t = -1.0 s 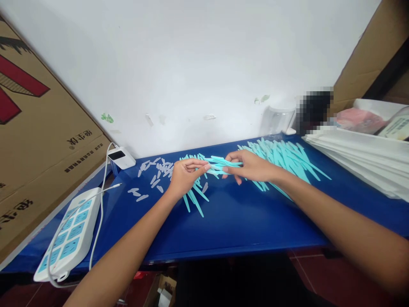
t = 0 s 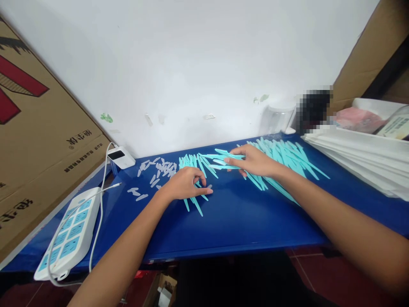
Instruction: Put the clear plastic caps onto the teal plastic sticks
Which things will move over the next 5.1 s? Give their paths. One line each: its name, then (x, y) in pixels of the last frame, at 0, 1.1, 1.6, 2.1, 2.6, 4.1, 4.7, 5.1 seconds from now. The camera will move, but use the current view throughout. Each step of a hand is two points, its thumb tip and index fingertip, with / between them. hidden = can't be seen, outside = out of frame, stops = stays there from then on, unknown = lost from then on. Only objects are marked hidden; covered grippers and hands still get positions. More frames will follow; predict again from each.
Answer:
bunch of teal plastic sticks: (228, 159) (226, 161) (226, 161) (223, 162) (222, 166) (214, 167) (219, 179) (221, 181)
small bunch of teal plastic sticks: hidden hidden hidden hidden hidden (229, 147) (227, 162) (226, 165)
left hand: (212, 191)/(204, 188) (199, 158)/(199, 158) (201, 160)/(201, 161) (204, 162)/(203, 164) (209, 168)/(207, 170) (201, 155)/(199, 166) (210, 162)/(205, 172) (213, 164)/(207, 172)
right hand: (223, 164)/(240, 167) (223, 164)/(237, 169) (224, 162)/(237, 167) (224, 162)/(232, 168) (220, 167)/(226, 173) (226, 151)/(228, 159) (213, 177)/(223, 180) (214, 180)/(230, 176)

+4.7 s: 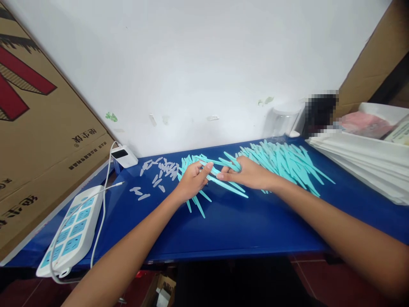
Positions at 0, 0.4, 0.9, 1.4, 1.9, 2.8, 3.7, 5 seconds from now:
bunch of teal plastic sticks: (222, 181) (225, 182) (226, 177) (259, 164) hidden hidden hidden hidden
small bunch of teal plastic sticks: (231, 164) (230, 167) (248, 139) (260, 131) (247, 142) (233, 156) (234, 154) (225, 166)
left hand: (213, 163)/(208, 173) (216, 165)/(210, 173) (215, 161)/(212, 168) (260, 149)/(244, 156) (207, 165)/(213, 153) (197, 164)/(199, 162) (202, 158)/(202, 167) (185, 150)/(195, 152)
right hand: (217, 178)/(227, 181) (217, 182)/(233, 178) (239, 139)/(238, 155) (256, 131)/(253, 141) (240, 144)/(240, 154) (228, 159)/(229, 169) (229, 157)/(229, 166) (220, 169)/(220, 180)

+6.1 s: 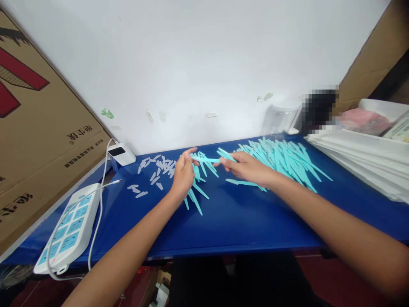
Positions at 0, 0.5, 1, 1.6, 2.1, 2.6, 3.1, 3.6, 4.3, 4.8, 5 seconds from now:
small bunch of teal plastic sticks: (226, 158) (231, 157) (231, 157) (257, 143) (228, 158) (228, 158) (227, 160) (226, 163) (246, 149) hidden hidden
teal plastic stick: (247, 183) (247, 183) (247, 183) (247, 183) (247, 183) (247, 183) (247, 183) (247, 183) (247, 183) (249, 186) (250, 193)
right hand: (219, 158)/(220, 169) (222, 158)/(227, 170) (223, 158)/(231, 172) (251, 144)/(258, 153) (223, 160)/(231, 169) (223, 160)/(229, 170) (223, 162)/(229, 170) (219, 167)/(227, 167) (248, 156)/(246, 157) (241, 176)/(250, 173) (238, 173)/(249, 173)

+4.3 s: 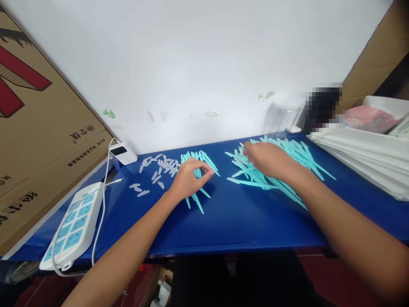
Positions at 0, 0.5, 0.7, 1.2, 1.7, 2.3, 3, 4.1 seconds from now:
teal plastic stick: (249, 183) (250, 185) (251, 193) hidden hidden hidden hidden hidden
left hand: (215, 173)/(213, 176) (237, 196)/(237, 182) (236, 196)/(239, 182) (206, 169)/(208, 165) (164, 165)/(165, 164) (177, 174)/(171, 175) (205, 165)/(206, 165) (163, 157)/(159, 159)
right hand: (249, 155)/(247, 156) (242, 175)/(251, 172) (239, 172)/(251, 173) (238, 169)/(244, 167) (241, 155)/(237, 157) (236, 154)/(235, 160) (225, 166)/(216, 165) (255, 147)/(257, 148)

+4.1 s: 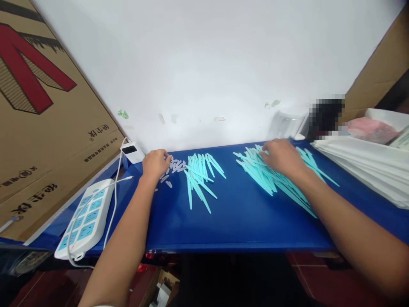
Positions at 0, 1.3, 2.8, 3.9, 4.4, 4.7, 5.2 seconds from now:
bunch of teal plastic sticks: (215, 165) (210, 168) (227, 154) (236, 154) (237, 153) stops
handful of clear plastic caps: (176, 165) (178, 165) (175, 167) (175, 167) (177, 168) (170, 161) (141, 163)
left hand: (172, 156)/(168, 158) (180, 159)/(176, 160) (182, 159)/(179, 157) (186, 158)/(181, 163) (186, 162)/(182, 165) (177, 151)/(176, 156) (144, 160)/(142, 153)
right hand: (261, 151)/(264, 152) (200, 162)/(212, 159) (228, 158)/(231, 161) (235, 155)/(239, 164) stops

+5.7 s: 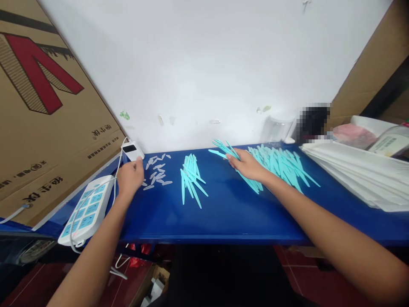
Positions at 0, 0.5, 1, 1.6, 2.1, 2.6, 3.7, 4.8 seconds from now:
handful of clear plastic caps: hidden hidden hidden hidden (148, 171) (141, 167) hidden hidden
left hand: (142, 158)/(140, 169) (158, 184)/(142, 178) (158, 180)/(145, 176) (159, 178)/(154, 180) (154, 156)/(151, 168) (142, 154)/(148, 162) (143, 184)/(137, 186) (169, 175)/(162, 171)

